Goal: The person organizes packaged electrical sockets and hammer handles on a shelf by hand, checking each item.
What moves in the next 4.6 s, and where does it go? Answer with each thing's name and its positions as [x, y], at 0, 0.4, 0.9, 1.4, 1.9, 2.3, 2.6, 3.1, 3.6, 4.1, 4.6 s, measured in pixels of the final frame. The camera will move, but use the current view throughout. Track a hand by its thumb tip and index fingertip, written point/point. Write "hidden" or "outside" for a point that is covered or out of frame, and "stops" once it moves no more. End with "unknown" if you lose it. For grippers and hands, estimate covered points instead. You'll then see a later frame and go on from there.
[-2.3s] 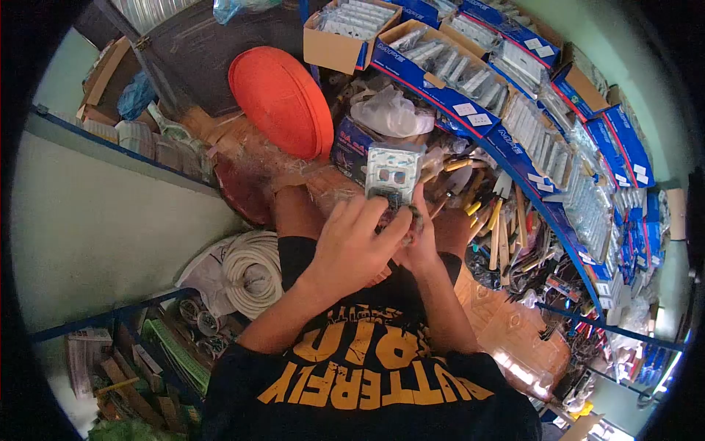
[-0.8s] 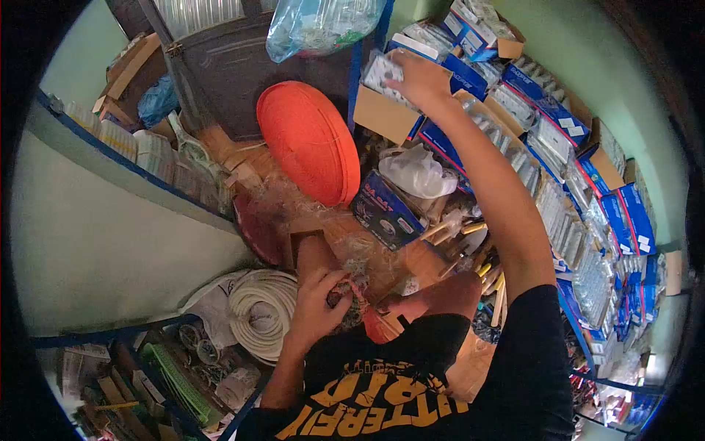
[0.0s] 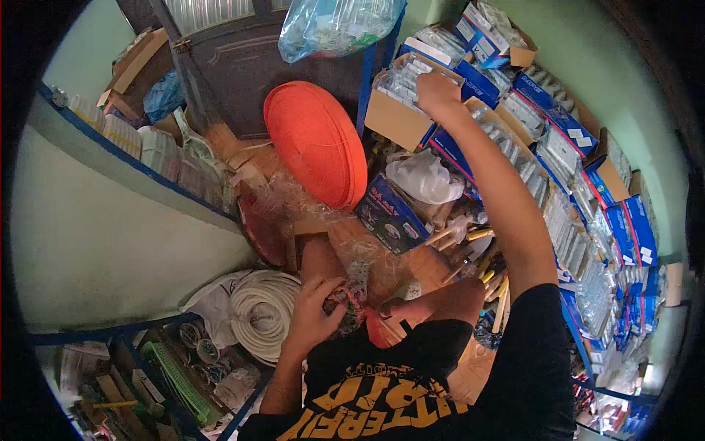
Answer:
red and green patterned rag: [346, 305] [346, 307] [344, 308] [342, 309] [404, 327] [444, 325] [450, 295] [440, 337] [398, 340] [419, 338] [403, 374]
wrapped white socket with one round hole: hidden hidden [413, 72] [435, 63] [435, 282] [460, 285] [441, 311] [450, 294] [424, 301] [411, 336] [416, 374]
left hand: [340, 303]/[339, 283] [341, 304]/[340, 283] [337, 308]/[334, 286] [334, 307]/[330, 285] [388, 318]/[384, 285] [443, 349]/[464, 336] [433, 307]/[461, 292] [425, 349]/[436, 330] [404, 322]/[395, 300] [410, 338]/[432, 317] [410, 370]/[410, 353]
right hand: [426, 91]/[427, 87] [422, 91]/[420, 82] [423, 92]/[424, 85] [442, 64]/[458, 59] [461, 274]/[435, 260] [485, 286]/[457, 271] [470, 295]/[440, 280] [483, 281]/[449, 269] [448, 300]/[441, 282] [415, 340]/[413, 328] [417, 367]/[419, 357]

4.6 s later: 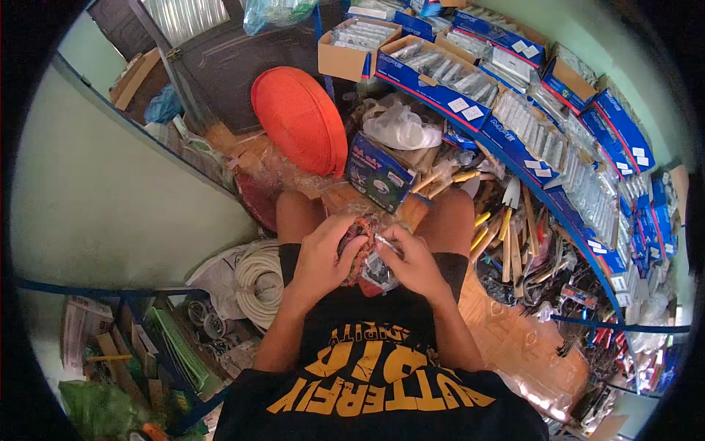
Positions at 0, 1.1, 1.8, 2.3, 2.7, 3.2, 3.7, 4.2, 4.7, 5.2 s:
red and green patterned rag: [357, 245] [387, 179] [375, 199] [389, 199] [406, 114] [401, 167] [362, 168] [311, 184] [304, 183] [292, 190]
wrapped white socket with one round hole: [381, 259] [398, 192] [387, 182] [404, 154] [437, 77] [465, 106] [450, 54] [346, 29] [348, 11] [350, 31]
left hand: [363, 240]/[359, 216] [370, 191]/[391, 166] [384, 230]/[401, 209] [389, 226]/[413, 211] [400, 164]/[442, 126] [369, 176]/[401, 130] [351, 179]/[357, 146] [306, 191]/[306, 164] [297, 193]/[294, 167] [289, 199]/[286, 172]
right hand: [378, 247]/[381, 240] [422, 185]/[398, 176] [419, 187]/[396, 178] [444, 159]/[399, 145] [492, 93]/[429, 60] [521, 122]/[464, 79] [496, 61]/[447, 39] [335, 29]/[349, 21] [335, 2]/outside [341, 25]/[349, 15]

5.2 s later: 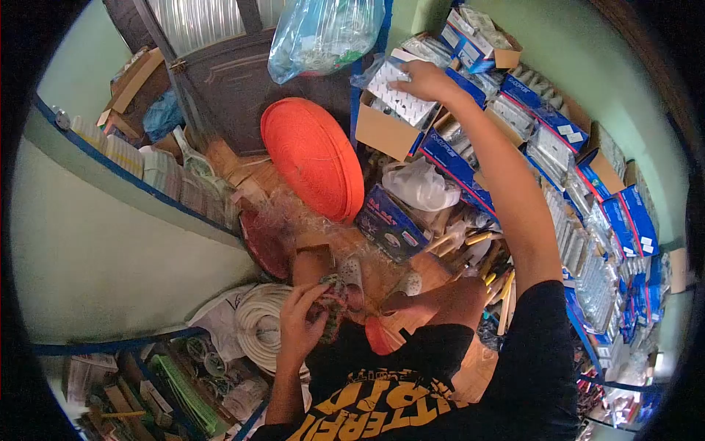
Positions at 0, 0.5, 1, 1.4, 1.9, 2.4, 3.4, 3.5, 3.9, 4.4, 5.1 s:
red and green patterned rag: [329, 305] [328, 306] [329, 304] [327, 305] [320, 308] [322, 308] [319, 307] [318, 307] [317, 308] [400, 284] [439, 292]
wrapped white socket with one round hole: [400, 93] [398, 100] [389, 103] hidden hidden hidden hidden hidden hidden hidden hidden
wrapped white socket with two round holes: hidden hidden hidden hidden hidden hidden [409, 82] [409, 81] [427, 66] [461, 222] [439, 297]
left hand: [324, 310]/[323, 287] [325, 313]/[323, 288] [325, 312]/[323, 288] [322, 312]/[320, 290] [316, 316]/[313, 292] [317, 315]/[315, 291] [316, 316]/[313, 291] [313, 314]/[311, 291] [311, 311]/[308, 290] [381, 284]/[392, 253] [434, 291]/[454, 266]
right hand: [392, 85]/[400, 70] [390, 110]/[396, 96] [388, 115]/[389, 101] [383, 122]/[404, 109] [385, 121]/[408, 107] [375, 94]/[393, 91] [407, 100]/[414, 93] [408, 99]/[417, 93] [428, 72]/[440, 72] [495, 220]/[485, 213] [474, 288]/[436, 275]

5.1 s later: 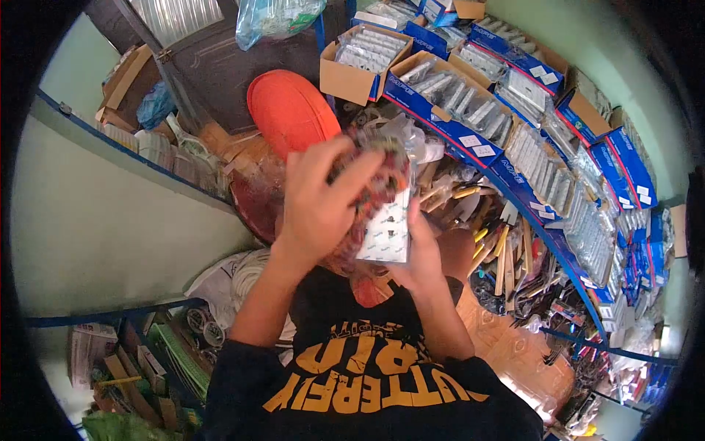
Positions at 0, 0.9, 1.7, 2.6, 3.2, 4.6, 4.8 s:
red and green patterned rag: [369, 187] [346, 192] [349, 211] [392, 213] [386, 227] [377, 225] [370, 222]
wrapped white socket with two round holes: [387, 209] [385, 211] [379, 217] [407, 193] [404, 208] [420, 172] [417, 175]
left hand: [368, 191]/[376, 156] [342, 170]/[340, 145] [349, 174]/[342, 170] [388, 235]/[417, 209] [376, 240]/[394, 207] [369, 209]/[364, 183] [361, 197]/[358, 178]
right hand: [422, 197]/[383, 188] [416, 188]/[388, 180] [367, 244]/[383, 188] [441, 196]/[405, 185] [425, 191]/[388, 189] [448, 167]/[423, 151] [446, 167]/[427, 153]

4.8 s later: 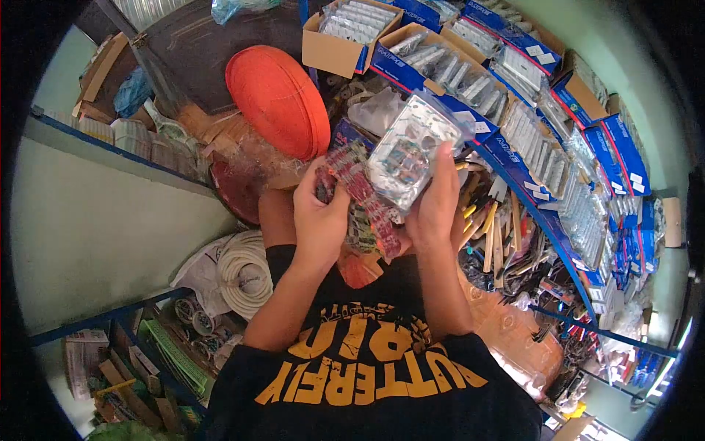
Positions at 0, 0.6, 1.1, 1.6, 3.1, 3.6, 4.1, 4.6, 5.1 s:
red and green patterned rag: [360, 204] [366, 204] [378, 200] [366, 177] [260, 213] stops
wrapped white socket with two round holes: [411, 152] [414, 161] [413, 155] [398, 164] outside [346, 18] outside [346, 17] outside
left hand: [350, 177]/[346, 156] [365, 200]/[352, 178] [382, 203]/[379, 171] [353, 200]/[364, 148] [258, 219]/[249, 191] stops
right hand: [444, 145]/[422, 128] [439, 148]/[434, 139] [480, 147]/[420, 117] [440, 152]/[394, 130] outside [371, 14]/[350, 14] outside [333, 6]/outside outside

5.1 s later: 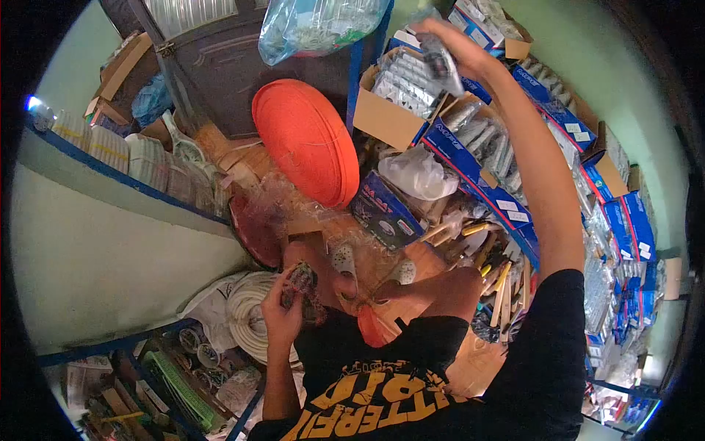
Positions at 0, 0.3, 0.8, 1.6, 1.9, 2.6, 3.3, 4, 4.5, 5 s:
wrapped white socket with two round holes: [438, 62] [420, 85] [404, 87] [398, 89] hidden hidden hidden hidden hidden hidden
right hand: [417, 26]/[408, 35] [407, 70]/[403, 61] [393, 82]/[397, 58] [404, 97]/[412, 90] [399, 107]/[407, 94] [402, 112]/[427, 98] [402, 85]/[410, 81] [408, 100]/[409, 99] [422, 95]/[423, 83] [417, 84]/[421, 83]

